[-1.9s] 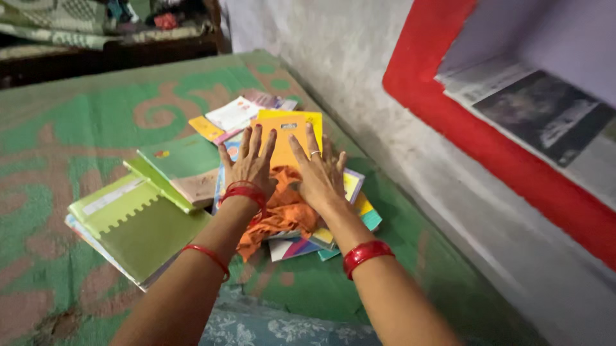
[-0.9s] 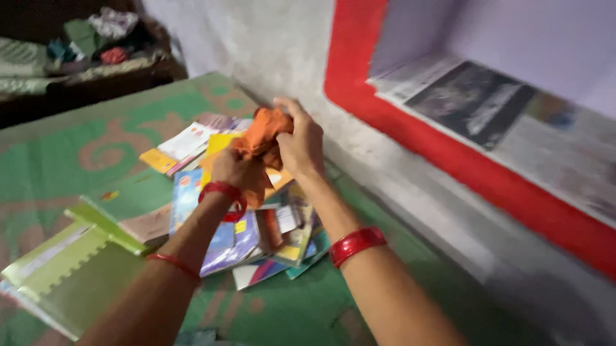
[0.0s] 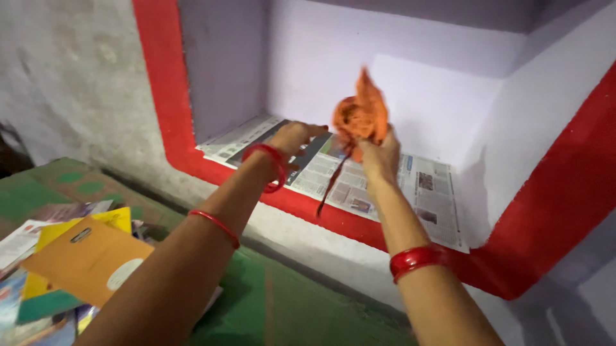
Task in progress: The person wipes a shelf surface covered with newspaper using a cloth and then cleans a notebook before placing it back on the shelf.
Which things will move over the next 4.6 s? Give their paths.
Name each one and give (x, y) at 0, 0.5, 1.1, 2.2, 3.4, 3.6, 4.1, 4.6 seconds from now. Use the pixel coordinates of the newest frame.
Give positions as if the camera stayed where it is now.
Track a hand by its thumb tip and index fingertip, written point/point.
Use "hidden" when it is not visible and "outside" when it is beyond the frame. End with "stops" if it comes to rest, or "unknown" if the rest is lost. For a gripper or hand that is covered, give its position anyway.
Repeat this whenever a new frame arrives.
orange cloth: (362, 117) (360, 158) (360, 154) (327, 142) (325, 142) (372, 159) (392, 167) (346, 141)
left hand: (320, 129)/(320, 132) (326, 166)/(318, 155) (321, 161)/(315, 150) (294, 156)/(290, 146) (294, 157)/(290, 145) (294, 162)/(290, 147) (333, 158)/(326, 143) (334, 161)/(324, 148)
right hand: (359, 141)/(373, 120) (356, 177)/(360, 172) (362, 173)/(370, 156) (300, 138)/(313, 136) (308, 146)/(321, 140) (359, 163)/(364, 163) (388, 170)/(395, 160) (333, 142)/(336, 138)

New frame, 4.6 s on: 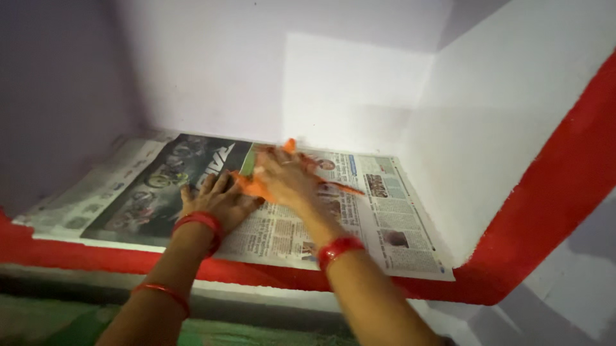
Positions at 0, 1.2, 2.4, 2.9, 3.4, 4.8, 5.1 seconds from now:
orange cloth: (274, 171) (386, 192) (352, 188) (176, 191) (230, 165) (160, 198) (236, 203)
left hand: (263, 201)/(246, 180) (263, 202)/(248, 176) (141, 196)/(132, 173) (136, 200)/(130, 176) (141, 196)/(131, 174) (137, 204)/(133, 181) (135, 205)/(134, 182)
right hand: (256, 172)/(259, 162) (347, 184)/(362, 200) (350, 189)/(360, 173) (147, 197)/(173, 178) (207, 157)/(216, 156) (149, 201)/(160, 174) (203, 205)/(227, 199)

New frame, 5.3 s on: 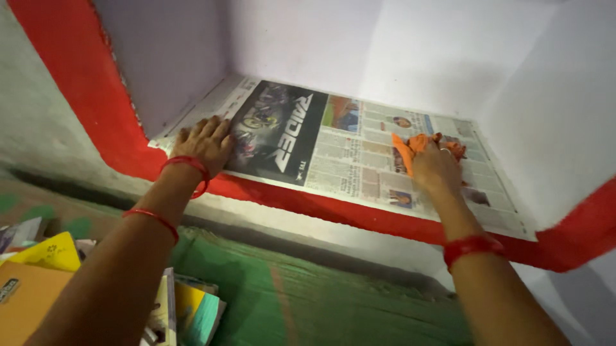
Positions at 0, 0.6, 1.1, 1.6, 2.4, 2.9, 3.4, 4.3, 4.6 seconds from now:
orange cloth: (424, 150) (367, 151) (328, 146) (437, 148) (414, 135) (366, 153) (378, 147) (354, 136) (418, 127)
left hand: (227, 143)/(229, 127) (301, 139)/(289, 121) (296, 145)/(287, 126) (297, 144)/(289, 123) (302, 146)/(294, 126) (338, 143)/(329, 115) (347, 149)/(337, 129) (348, 146)/(339, 131) (352, 146)/(341, 128)
right hand: (371, 144)/(385, 148) (338, 151)/(350, 160) (310, 140)/(317, 141) (418, 148)/(419, 143) (394, 138)/(397, 136) (347, 156)/(351, 153) (365, 150)/(361, 152) (343, 130)/(342, 116) (402, 127)/(396, 125)

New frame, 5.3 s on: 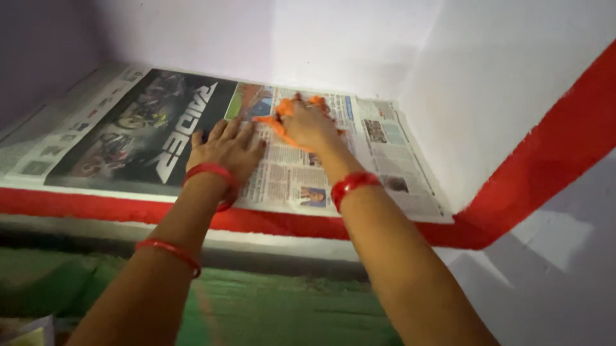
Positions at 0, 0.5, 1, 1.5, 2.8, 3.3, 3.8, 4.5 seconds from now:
orange cloth: (298, 119) (389, 140) (295, 115) (386, 135) (346, 154) (386, 160) (255, 146) (351, 152)
left hand: (260, 142)/(252, 122) (260, 140)/(248, 117) (263, 140)/(255, 117) (262, 139)/(252, 116) (263, 138)/(254, 113) (196, 136)/(187, 115) (185, 143)/(176, 116) (185, 141)/(173, 116)
right hand: (272, 116)/(280, 118) (358, 131)/(370, 127) (273, 116)/(286, 113) (366, 130)/(379, 126) (320, 159)/(334, 161) (378, 159)/(393, 144) (219, 140)/(248, 140) (310, 145)/(334, 150)

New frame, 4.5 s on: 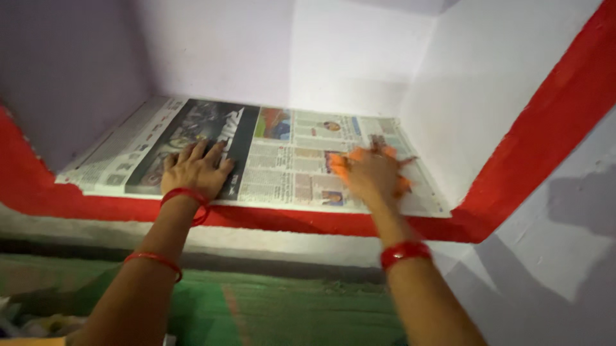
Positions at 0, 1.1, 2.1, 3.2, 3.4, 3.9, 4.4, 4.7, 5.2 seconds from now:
orange cloth: (366, 166) (265, 163) (260, 160) (283, 136) (350, 131) (224, 131) (330, 139) (243, 123) (231, 130)
left hand: (231, 161)/(220, 142) (229, 160)/(221, 141) (218, 156)/(219, 142) (191, 145)/(188, 129) (192, 144)/(188, 129) (192, 144)/(176, 127) (177, 157)/(182, 138) (172, 147)/(173, 132) (168, 140)/(143, 128)
right hand: (332, 162)/(351, 165) (225, 162)/(245, 161) (230, 171)/(244, 161) (258, 145)/(272, 148) (303, 130)/(318, 134) (209, 146)/(203, 122) (306, 138)/(313, 129) (212, 125)/(230, 125) (232, 133)/(226, 127)

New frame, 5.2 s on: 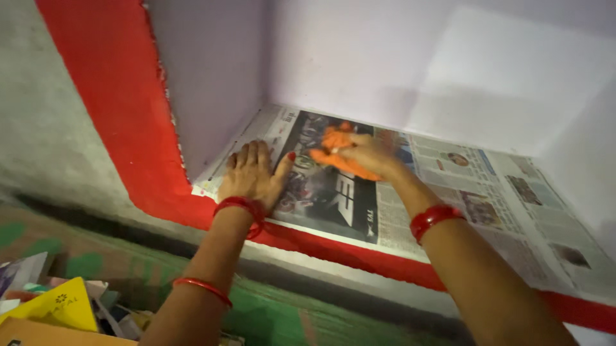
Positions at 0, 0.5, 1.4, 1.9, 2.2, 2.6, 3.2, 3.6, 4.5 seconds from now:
orange cloth: (343, 150) (270, 137) (298, 154) (475, 199) (363, 187) (355, 179) (311, 167) (377, 150) (314, 160)
left hand: (290, 158)/(260, 140) (288, 152)/(252, 122) (278, 149)/(256, 122) (281, 151)/(269, 142) (278, 159)/(274, 145) (279, 159)/(273, 146) (273, 153)/(268, 141) (277, 155)/(270, 144) (273, 165)/(277, 148)
right hand: (345, 155)/(336, 146) (266, 164)/(268, 146) (269, 176)/(272, 162) (458, 199)/(457, 198) (350, 190)/(355, 183) (325, 190)/(337, 181) (287, 180)/(297, 167) (347, 149)/(363, 149) (286, 165)/(307, 158)

